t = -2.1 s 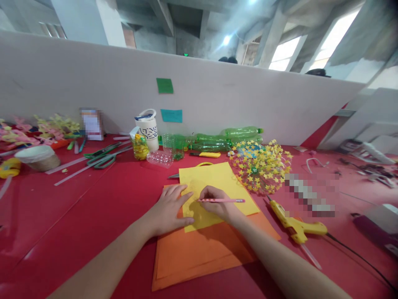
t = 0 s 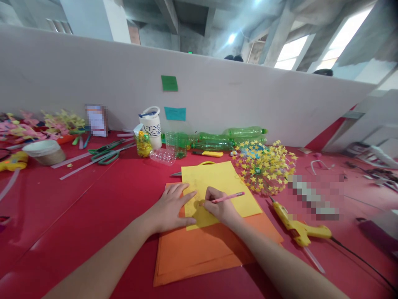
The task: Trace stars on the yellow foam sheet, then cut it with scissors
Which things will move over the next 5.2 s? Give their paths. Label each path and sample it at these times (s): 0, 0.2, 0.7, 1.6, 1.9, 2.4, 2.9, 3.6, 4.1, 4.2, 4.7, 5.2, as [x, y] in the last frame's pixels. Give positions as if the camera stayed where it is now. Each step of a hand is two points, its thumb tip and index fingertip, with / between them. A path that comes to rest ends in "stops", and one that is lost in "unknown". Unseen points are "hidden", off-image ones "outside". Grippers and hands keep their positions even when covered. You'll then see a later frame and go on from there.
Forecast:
pink pencil: [225, 198] [225, 198] [225, 198] [223, 203] [224, 202] [223, 204] [223, 206] [226, 199] stops

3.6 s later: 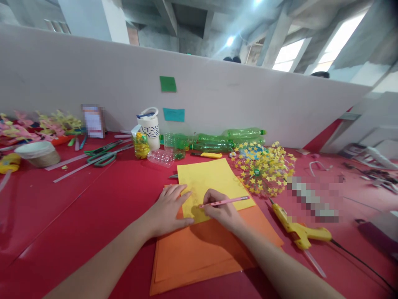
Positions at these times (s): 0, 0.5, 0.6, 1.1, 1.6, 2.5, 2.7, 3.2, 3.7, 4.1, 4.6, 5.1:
pink pencil: [225, 202] [223, 202] [223, 201] [222, 202] [222, 202] [224, 202] [224, 203] [220, 206] [222, 206] [223, 205] [223, 207] [222, 211]

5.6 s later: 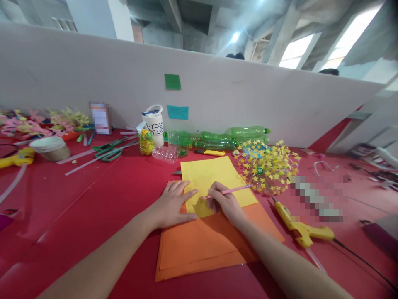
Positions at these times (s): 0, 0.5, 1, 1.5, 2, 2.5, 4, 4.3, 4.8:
pink pencil: [228, 191] [225, 199] [224, 199] [228, 202] [225, 199] [224, 199] [226, 198] [223, 201] [223, 203]
right hand: [211, 191]/[212, 197] [205, 202]/[207, 204] [205, 203]/[206, 205] [207, 203]/[208, 202] [206, 204]/[208, 203] [204, 205]/[206, 205] [208, 204]/[209, 205] [204, 204]/[206, 205] [206, 204]/[206, 206]

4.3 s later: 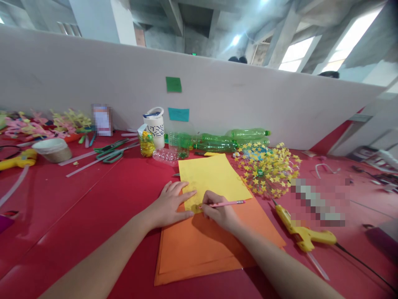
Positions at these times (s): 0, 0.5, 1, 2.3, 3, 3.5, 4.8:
pink pencil: [223, 204] [223, 206] [224, 205] [223, 210] [222, 214] [235, 226] [246, 192]
yellow foam sheet: [211, 182] [211, 182] [211, 182] [211, 182] [213, 182] [219, 208] [227, 236]
right hand: [204, 207]/[205, 208] [206, 207]/[206, 209] [208, 206]/[209, 208] [204, 212]/[206, 214] [207, 205]/[205, 201] [210, 234]/[210, 231] [222, 193]/[219, 188]

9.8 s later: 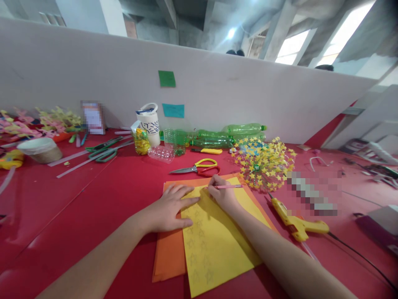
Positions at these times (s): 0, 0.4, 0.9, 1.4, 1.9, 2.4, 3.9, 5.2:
pink pencil: [224, 187] [223, 189] [222, 191] [228, 177] [230, 187] [227, 190] [225, 190] [225, 192]
left hand: [191, 223]/[200, 199] [191, 223]/[199, 199] [190, 223]/[199, 199] [192, 219]/[200, 200] [196, 206]/[201, 196] [195, 211]/[198, 192] [198, 214]/[198, 193] [200, 214]/[199, 192]
right hand: [211, 187]/[212, 189] [209, 189]/[210, 191] [208, 192]/[208, 193] [213, 179]/[213, 182] [211, 191]/[213, 190] [210, 194]/[211, 195] [210, 191]/[212, 193] [209, 195]/[210, 196]

